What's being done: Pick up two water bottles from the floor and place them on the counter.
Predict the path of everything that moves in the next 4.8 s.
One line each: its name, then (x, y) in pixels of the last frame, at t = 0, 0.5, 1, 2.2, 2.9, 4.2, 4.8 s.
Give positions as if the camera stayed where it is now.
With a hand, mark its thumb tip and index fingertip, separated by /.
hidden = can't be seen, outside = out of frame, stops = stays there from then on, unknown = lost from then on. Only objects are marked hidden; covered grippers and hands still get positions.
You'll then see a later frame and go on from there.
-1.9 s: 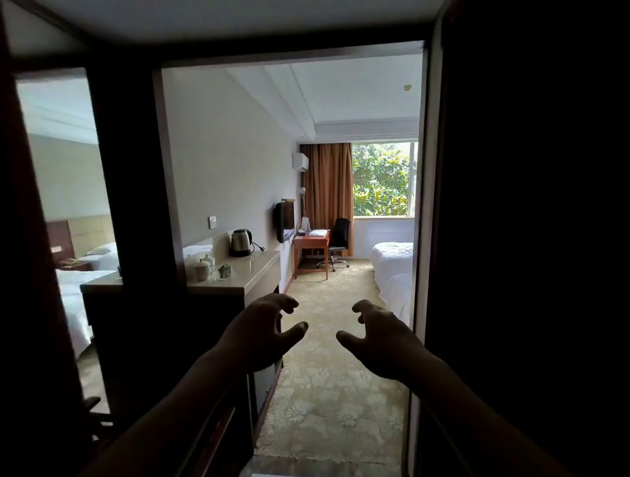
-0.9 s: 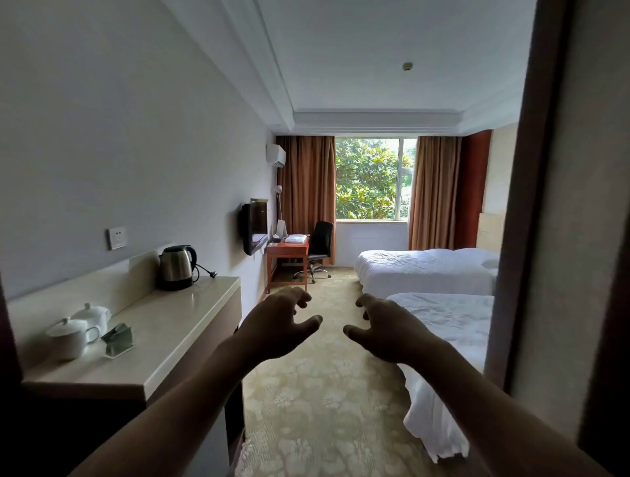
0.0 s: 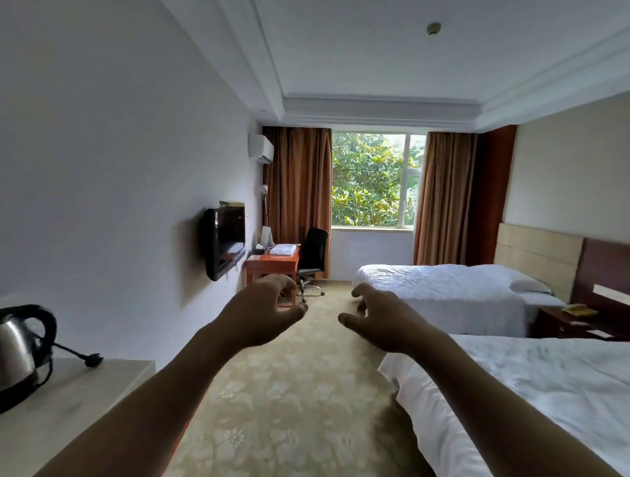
left hand: (306, 307)/(297, 287) (320, 267)/(315, 258) (333, 234)/(329, 230) (306, 219)/(303, 216) (255, 233)/(245, 231) (302, 293)/(309, 294) (344, 456)/outside
right hand: (337, 317)/(350, 292) (330, 266)/(338, 253) (341, 238)/(346, 231) (309, 221)/(312, 216) (254, 231)/(244, 225) (292, 287)/(277, 290) (320, 460)/outside

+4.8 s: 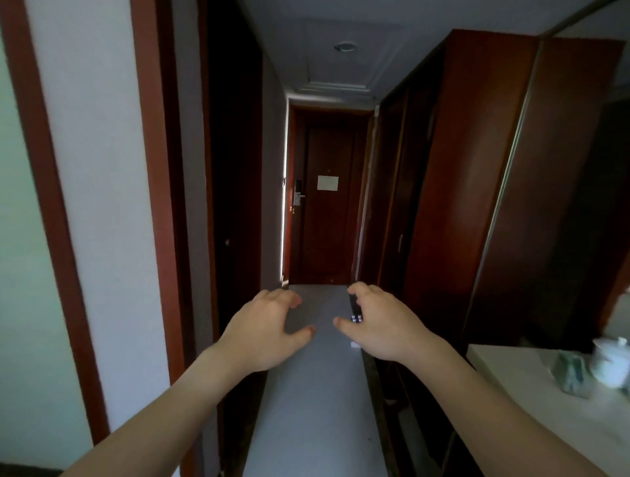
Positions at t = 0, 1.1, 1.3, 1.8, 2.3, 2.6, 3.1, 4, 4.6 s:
left hand: (315, 324)/(302, 294) (344, 224)/(340, 218) (339, 218)/(336, 214) (345, 208)/(344, 205) (346, 202)/(344, 200) (350, 203)/(349, 203) (366, 218)/(368, 219) (353, 324)/(357, 322) (355, 323)/(359, 319)
right hand: (331, 316)/(345, 284) (349, 225)/(352, 219) (343, 219)/(347, 216) (347, 207)/(350, 205) (347, 201)/(351, 198) (351, 203)/(355, 201) (371, 220)/(376, 220) (355, 325)/(361, 326) (355, 322)/(363, 320)

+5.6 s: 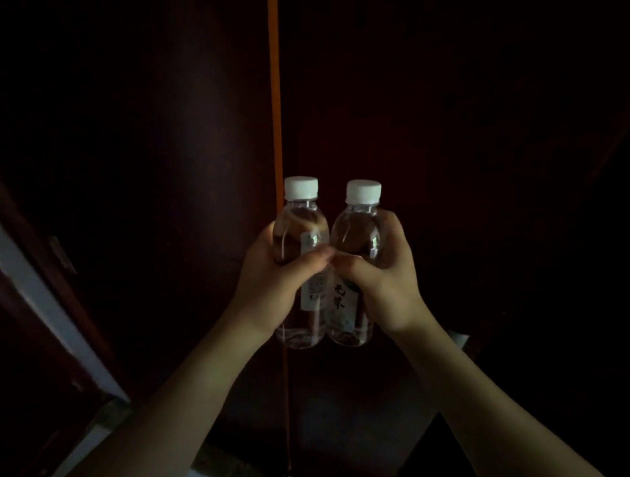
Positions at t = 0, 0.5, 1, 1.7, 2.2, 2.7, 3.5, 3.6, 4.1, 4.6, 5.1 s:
clear water bottle with white cap: (301, 268) outside hidden hidden hidden hidden hidden hidden outside outside outside
clear water bottle with white cap: (355, 268) outside hidden hidden hidden hidden hidden hidden hidden outside outside
left hand: (327, 251)/(326, 231) outside unknown
right hand: (334, 256)/(349, 219) outside unknown

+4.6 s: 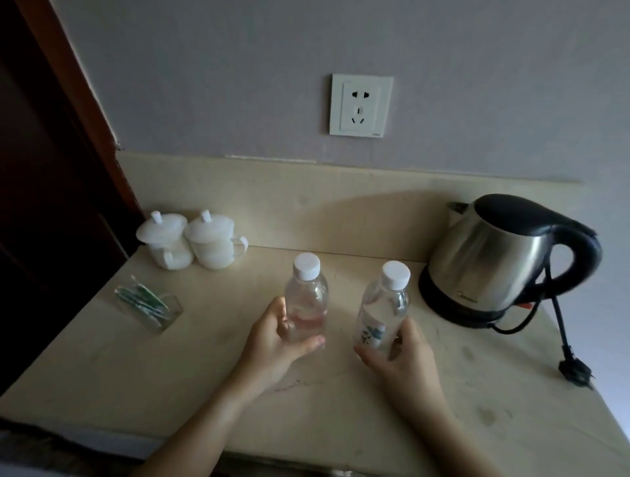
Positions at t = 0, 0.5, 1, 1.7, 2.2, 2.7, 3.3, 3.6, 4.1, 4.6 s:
clear water bottle with white cap: (306, 302) (303, 281) (325, 239) (325, 231) (328, 228) hidden hidden hidden hidden hidden
clear water bottle with white cap: (382, 313) (373, 283) (359, 245) (358, 232) (360, 230) hidden hidden hidden hidden hidden
left hand: (325, 339)/(301, 312) (319, 316)/(306, 297) (335, 275)/(323, 250) (333, 262)/(322, 239) (332, 257)/(309, 233) outside unknown
right hand: (358, 352)/(378, 331) (358, 317)/(372, 297) (350, 275)/(361, 261) (350, 261)/(361, 248) (354, 254)/(374, 243) outside unknown

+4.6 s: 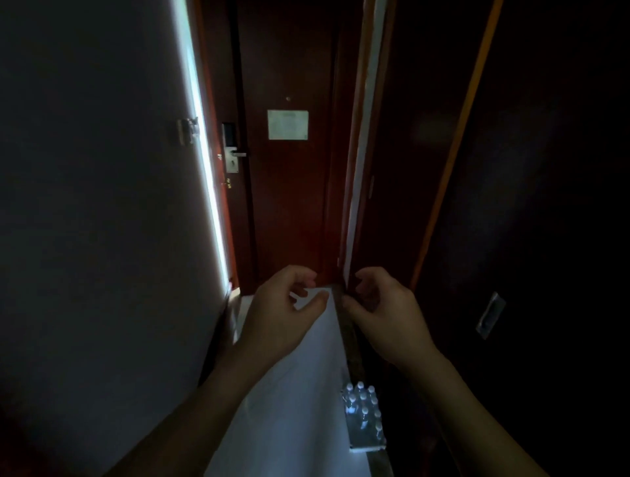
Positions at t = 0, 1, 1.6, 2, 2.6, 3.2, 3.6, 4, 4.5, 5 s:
clear water bottle with white cap: hidden (352, 400) (352, 400) (352, 400) (353, 401) (381, 273) (385, 168) (390, 149) (441, 180) outside
clear water bottle with white cap: hidden (364, 411) (364, 411) (364, 411) (364, 408) (394, 277) (400, 168) (406, 147) (461, 184) hidden
left hand: (322, 295)/(319, 280) (369, 253)/(369, 247) (361, 337)/(363, 331) (350, 407)/(352, 391) (356, 407)/(356, 396) (384, 277)/(386, 270) (392, 157)/(396, 151) (399, 137)/(403, 133) (457, 165)/(473, 162) unknown
right hand: (340, 298)/(352, 275) (382, 247)/(389, 249) (376, 333)/(383, 336) (358, 406)/(369, 405) (356, 404)/(369, 406) (387, 281)/(398, 269) (398, 163)/(411, 151) (396, 140)/(416, 126) (462, 173)/(494, 151) unknown

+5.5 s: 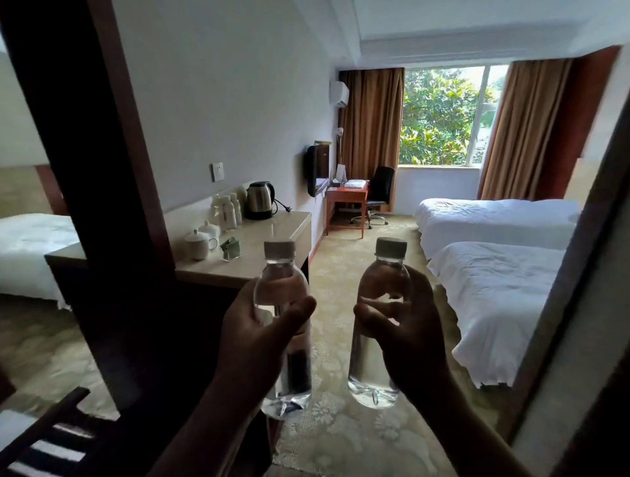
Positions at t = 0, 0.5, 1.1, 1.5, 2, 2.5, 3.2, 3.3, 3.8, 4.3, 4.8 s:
clear water bottle with white cap: (283, 332) (313, 207) (343, 182) (313, 180) (281, 176) (271, 195) (259, 202) (252, 203) (233, 210) (228, 209) (227, 210)
clear water bottle with white cap: (381, 326) (352, 203) (369, 180) (338, 176) (290, 179) (276, 193) (264, 204) (260, 202) (249, 204) (244, 201) (243, 202)
left hand: (310, 307)/(299, 286) (330, 206)/(328, 201) (349, 179)/(344, 177) (316, 175)/(309, 174) (281, 185)/(274, 181) (265, 208)/(253, 209) (259, 225)/(248, 226) (251, 224)/(243, 226) (234, 231)/(223, 229) stops
right hand: (354, 311)/(374, 274) (348, 206)/(362, 190) (362, 181)/(369, 172) (332, 177)/(335, 169) (282, 188)/(283, 177) (269, 207)/(267, 198) (264, 224)/(262, 219) (258, 222)/(259, 215) (248, 221)/(248, 217) (242, 218)/(241, 212) (241, 219)/(240, 213)

